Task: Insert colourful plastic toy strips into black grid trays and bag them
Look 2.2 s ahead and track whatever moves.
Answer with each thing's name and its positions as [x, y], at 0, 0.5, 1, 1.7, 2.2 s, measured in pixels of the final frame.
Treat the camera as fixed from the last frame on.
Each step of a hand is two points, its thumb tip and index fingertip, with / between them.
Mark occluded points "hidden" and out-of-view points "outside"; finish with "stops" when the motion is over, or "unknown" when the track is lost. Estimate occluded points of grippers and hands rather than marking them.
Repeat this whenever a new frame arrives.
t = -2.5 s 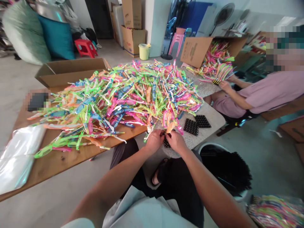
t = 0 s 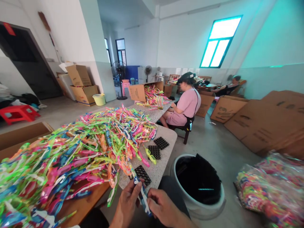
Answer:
black grid tray: [142, 176] [142, 176] [142, 176] [139, 180] [140, 182]
blue and white toy strip: [142, 195] [141, 190] [144, 204] [158, 169] [144, 167]
left hand: [142, 182]/[144, 182] [145, 190]/[144, 197] [149, 193]/[148, 206] [130, 187]/[130, 179] [133, 185]/[133, 178]
right hand: [146, 202]/[148, 208] [151, 185]/[148, 177] [148, 191]/[144, 182] [140, 179]/[141, 177] [137, 179]/[137, 184]

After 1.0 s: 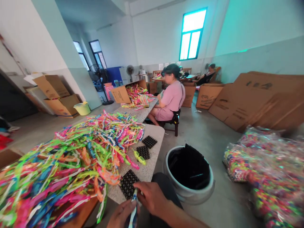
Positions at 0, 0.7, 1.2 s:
blue and white toy strip: [133, 209] [147, 169] [134, 170]
left hand: [136, 196]/[138, 210] [122, 194]/[122, 185] [125, 191]/[125, 183]
right hand: [138, 194]/[134, 186] [129, 183]/[131, 182] [128, 184]/[129, 188]

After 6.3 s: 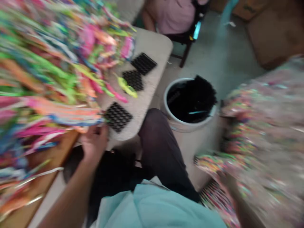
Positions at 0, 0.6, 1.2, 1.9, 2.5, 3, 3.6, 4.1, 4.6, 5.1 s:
black grid tray: [118, 117] [119, 118] [115, 118] [102, 117] [108, 120] [109, 120] [110, 120] [109, 121] [110, 114] [112, 107]
pink toy strip: [115, 94] [115, 94] [111, 93] [118, 128] [107, 106] [101, 105] [107, 108] [100, 110] [95, 117] [85, 116]
left hand: [103, 125]/[103, 132] [110, 126]/[107, 123] [104, 125]/[102, 120] [114, 131]/[114, 125] [106, 130]/[98, 120] [111, 126]/[100, 115] stops

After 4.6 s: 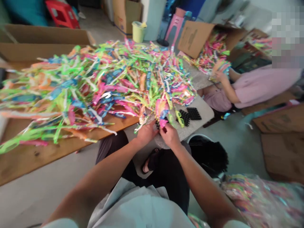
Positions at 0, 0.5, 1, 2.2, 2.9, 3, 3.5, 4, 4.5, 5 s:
black grid tray: [163, 125] [166, 122] [163, 125] [169, 123] [164, 130] [164, 131] [163, 131] [165, 127] stops
pink toy strip: [163, 122] [158, 118] [158, 118] [158, 118] hidden hidden hidden hidden hidden hidden
green toy strip: [171, 118] [171, 118] [171, 118] [172, 130] [163, 115] [160, 117] [159, 116] hidden hidden hidden
yellow toy strip: [180, 118] [180, 118] [180, 118] [180, 118] [180, 118] [180, 118] [180, 118] [179, 115] [189, 149] [177, 132]
right hand: [161, 128]/[160, 128] [160, 127]/[159, 126] [168, 125]/[166, 126] [168, 137]/[168, 135] [162, 120]/[160, 119] [162, 121]/[159, 119] [160, 121]/[159, 122] [182, 120]/[183, 119] [200, 150]/[203, 155] [178, 139]/[171, 136]

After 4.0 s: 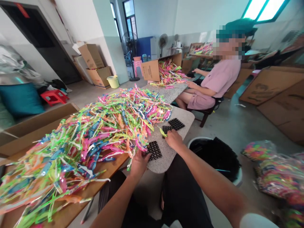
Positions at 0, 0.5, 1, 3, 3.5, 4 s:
yellow toy strip: [163, 132] [175, 165] [162, 151] [144, 147] stops
left hand: [148, 154]/[144, 155] [155, 164]/[157, 159] [153, 168]/[152, 169] [132, 163]/[130, 164] [133, 162]/[130, 161] [134, 161]/[132, 159]
right hand: [167, 136]/[168, 135] [179, 163]/[185, 166] [160, 160]/[158, 159] unknown

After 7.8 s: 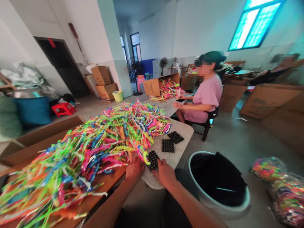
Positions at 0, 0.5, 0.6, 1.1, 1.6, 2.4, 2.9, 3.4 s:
black grid tray: [153, 161] [156, 163] [157, 164] [156, 167] [158, 173] [150, 182] outside outside
left hand: [141, 165]/[141, 161] [146, 157]/[145, 150] [146, 158]/[146, 149] [143, 160]/[143, 153] [133, 188]/[134, 177] [144, 181]/[145, 185] outside outside
right hand: [153, 173]/[156, 163] [159, 173]/[161, 166] [159, 174]/[161, 169] [157, 175]/[158, 158] [155, 178]/[162, 161] [147, 188]/[153, 167] outside [78, 219]/[82, 217]

